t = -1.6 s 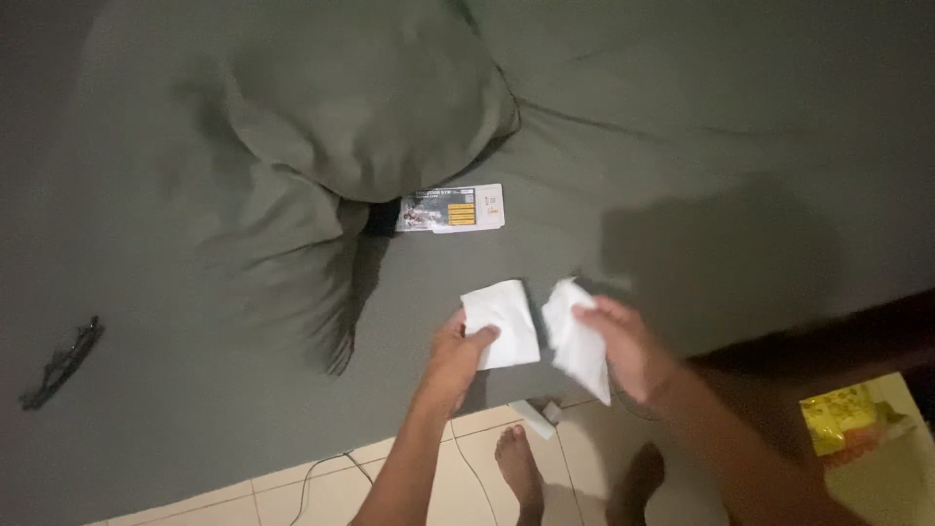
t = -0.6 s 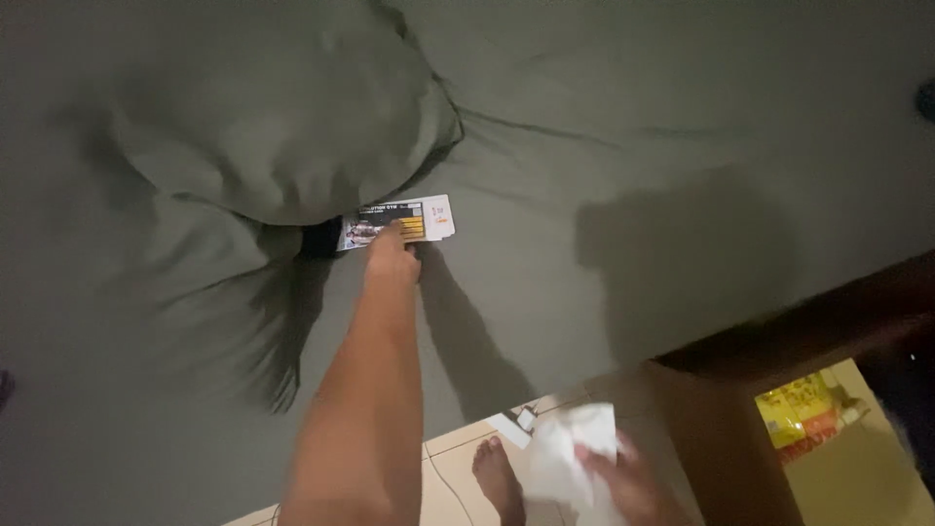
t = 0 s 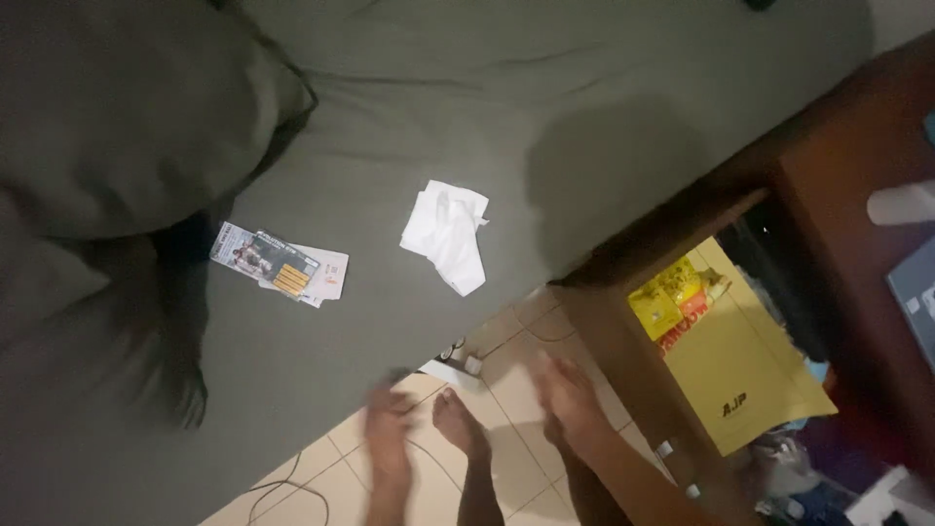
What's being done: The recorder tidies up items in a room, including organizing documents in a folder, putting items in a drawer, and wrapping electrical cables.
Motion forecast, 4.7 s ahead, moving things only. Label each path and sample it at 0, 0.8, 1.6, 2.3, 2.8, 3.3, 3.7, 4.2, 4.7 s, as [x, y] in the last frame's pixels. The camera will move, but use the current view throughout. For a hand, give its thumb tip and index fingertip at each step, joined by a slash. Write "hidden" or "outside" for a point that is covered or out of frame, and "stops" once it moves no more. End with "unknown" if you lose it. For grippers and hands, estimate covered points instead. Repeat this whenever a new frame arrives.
wooden top drawer: [723, 394] [739, 432] [783, 390] stops
black charger with cable: [451, 352] [451, 352] [451, 352] [451, 352] [445, 345] [443, 355] [441, 384] [448, 393] [427, 449]
white power strip: [446, 373] [446, 373] [446, 373] [446, 373] [437, 362] [446, 367] [438, 381] [444, 393] [436, 396]
left hand: [388, 396]/[399, 386] [660, 381]/[625, 341] [700, 438]/[686, 417] [446, 400]/[434, 390] [443, 357]/[431, 338] [447, 361]/[430, 350] [442, 390]/[436, 378] [451, 399]/[446, 391] [443, 443]/[429, 439]
right hand: [547, 360]/[543, 367] outside [801, 500]/[778, 493] [501, 405]/[500, 411] [472, 378]/[467, 379] [476, 364]/[472, 362] [463, 402]/[471, 386] [457, 391]/[452, 375] [460, 451]/[452, 416]

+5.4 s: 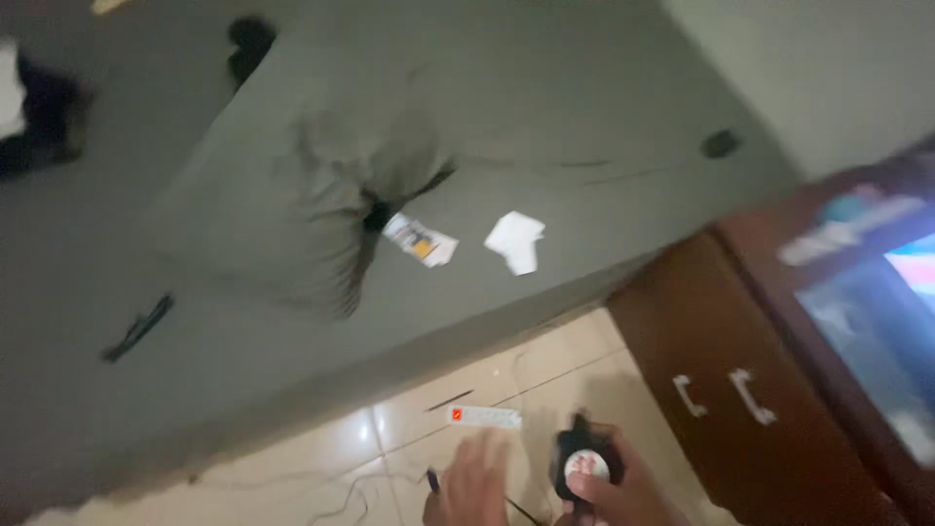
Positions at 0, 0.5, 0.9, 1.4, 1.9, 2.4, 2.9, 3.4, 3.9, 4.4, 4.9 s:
black charger with cable: [586, 463] outside outside outside outside outside outside outside outside outside outside
left hand: [489, 509]/[484, 502] outside outside outside outside outside outside outside outside outside outside
right hand: [579, 467]/[580, 442] outside outside outside outside outside outside outside outside outside outside

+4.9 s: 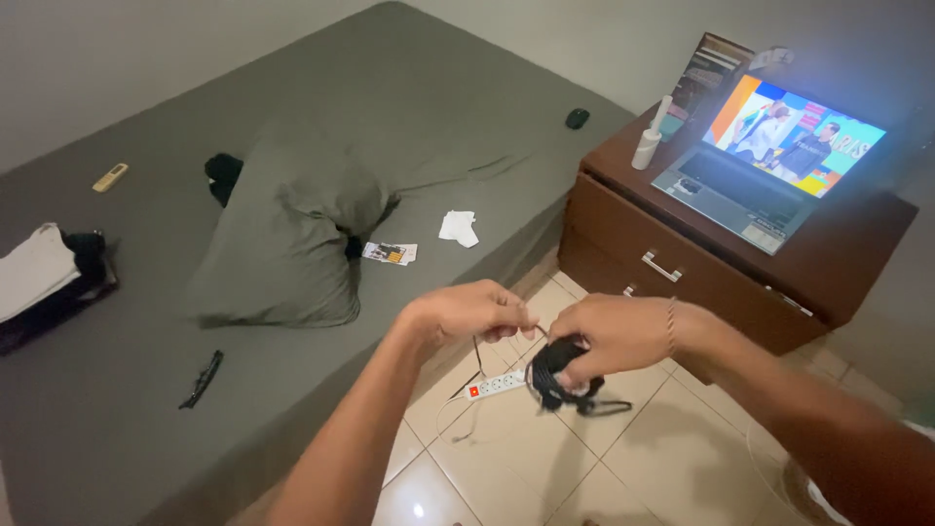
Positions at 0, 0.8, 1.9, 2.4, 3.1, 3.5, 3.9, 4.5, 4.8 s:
black charger with cable: [564, 374] [568, 379] [535, 358] [525, 315] [507, 325] [513, 391] [528, 376] [682, 405] [667, 354]
left hand: [532, 322]/[521, 339] [528, 323]/[516, 344] [513, 346]/[511, 364] [502, 369]/[485, 396] [487, 367]/[493, 394] [477, 390]/[472, 396] [512, 341]/[510, 340] [690, 454]/[664, 356] [694, 389]/[641, 321]
right hand: [565, 376]/[560, 359] [575, 359]/[563, 352] [537, 373]/[542, 353] [550, 301]/[524, 295] [525, 321]/[520, 320] [524, 354]/[500, 356] [529, 381]/[531, 353] [664, 378]/[665, 390] [680, 328]/[666, 344]

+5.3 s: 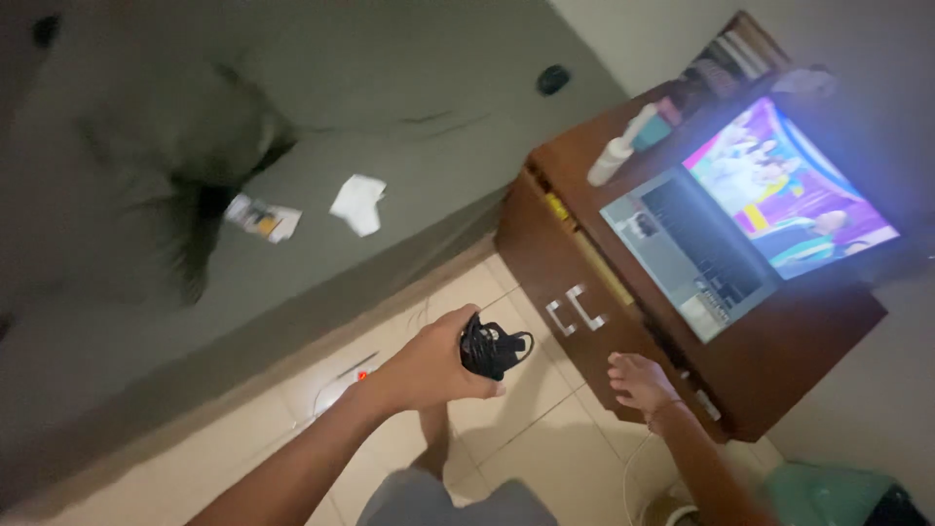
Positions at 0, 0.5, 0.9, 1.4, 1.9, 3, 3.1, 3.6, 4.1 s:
wooden top drawer: [595, 300] [592, 295] [600, 294] [573, 307] [578, 291] [581, 273] [580, 274] [578, 281] [573, 250]
black charger with cable: [489, 348] [583, 259] [572, 244] [596, 255] [570, 229] [570, 229] [570, 229] hidden hidden
left hand: [496, 387]/[478, 306] [594, 286]/[565, 253] [568, 275]/[559, 227] [583, 277]/[583, 237] [549, 286]/[547, 257] [534, 359]/[510, 347] [536, 353]/[508, 335] [452, 405]/[444, 408] [417, 445]/[401, 448]
right hand: [616, 351]/[610, 356] [612, 323]/[625, 318] [608, 333]/[621, 328] [583, 373]/[593, 359] [589, 365]/[593, 347] [597, 303]/[576, 279] [599, 305]/[578, 278] [597, 297]/[588, 276] [505, 375]/[503, 361]

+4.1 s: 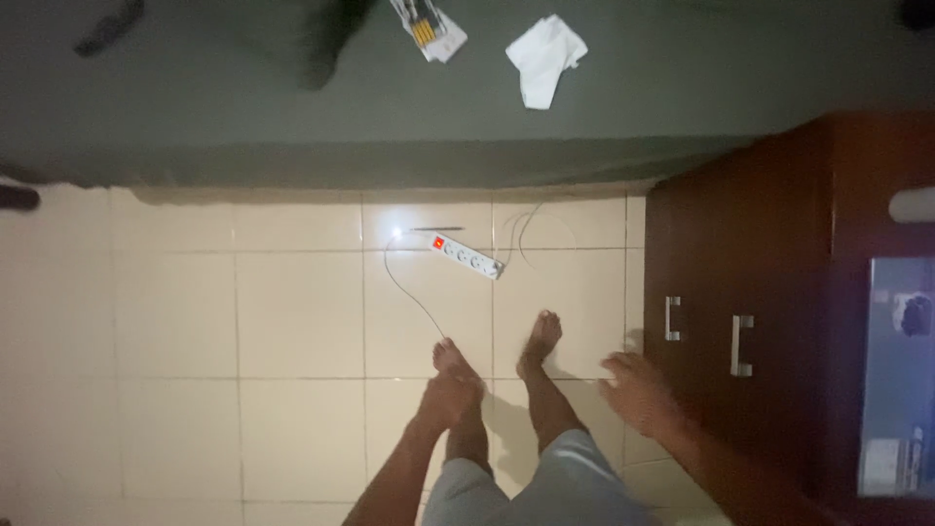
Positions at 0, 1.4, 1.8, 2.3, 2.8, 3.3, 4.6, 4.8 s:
white charger with cable: [492, 269] [536, 221] [563, 218] [581, 397] [616, 358] [605, 426] outside outside
left hand: [473, 383]/[454, 371] [493, 257]/[495, 255] [514, 217]/[526, 192] [603, 328]/[611, 312] [562, 396]/[600, 354] outside outside outside
right hand: [606, 383]/[610, 363] [516, 226]/[534, 217] [543, 224]/[560, 212] [582, 405]/[573, 364] [625, 480]/[650, 410] outside unknown

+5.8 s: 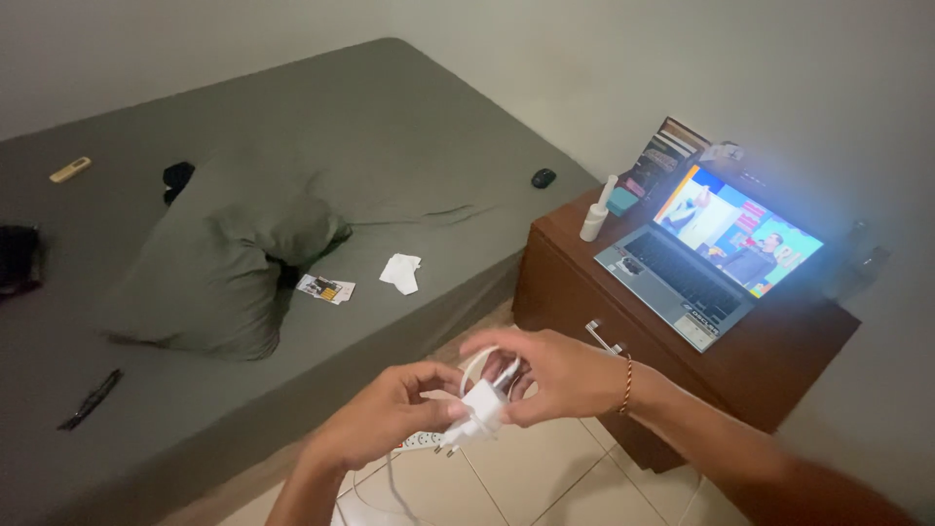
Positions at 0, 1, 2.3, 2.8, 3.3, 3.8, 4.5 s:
white charger with cable: [481, 408] [479, 324] [476, 302] [506, 331] [490, 270] [519, 285] [516, 259]
left hand: [460, 408]/[470, 393] [476, 358]/[488, 368] [473, 333]/[490, 347] [476, 346]/[461, 353] [508, 323]/[508, 352] [512, 340]/[507, 335] [507, 310]/[525, 320]
right hand: [505, 420]/[467, 365] [480, 339]/[490, 315] [495, 315]/[494, 302] [508, 344]/[513, 319] [524, 271]/[511, 269] [517, 303]/[526, 275] [531, 270]/[539, 253]

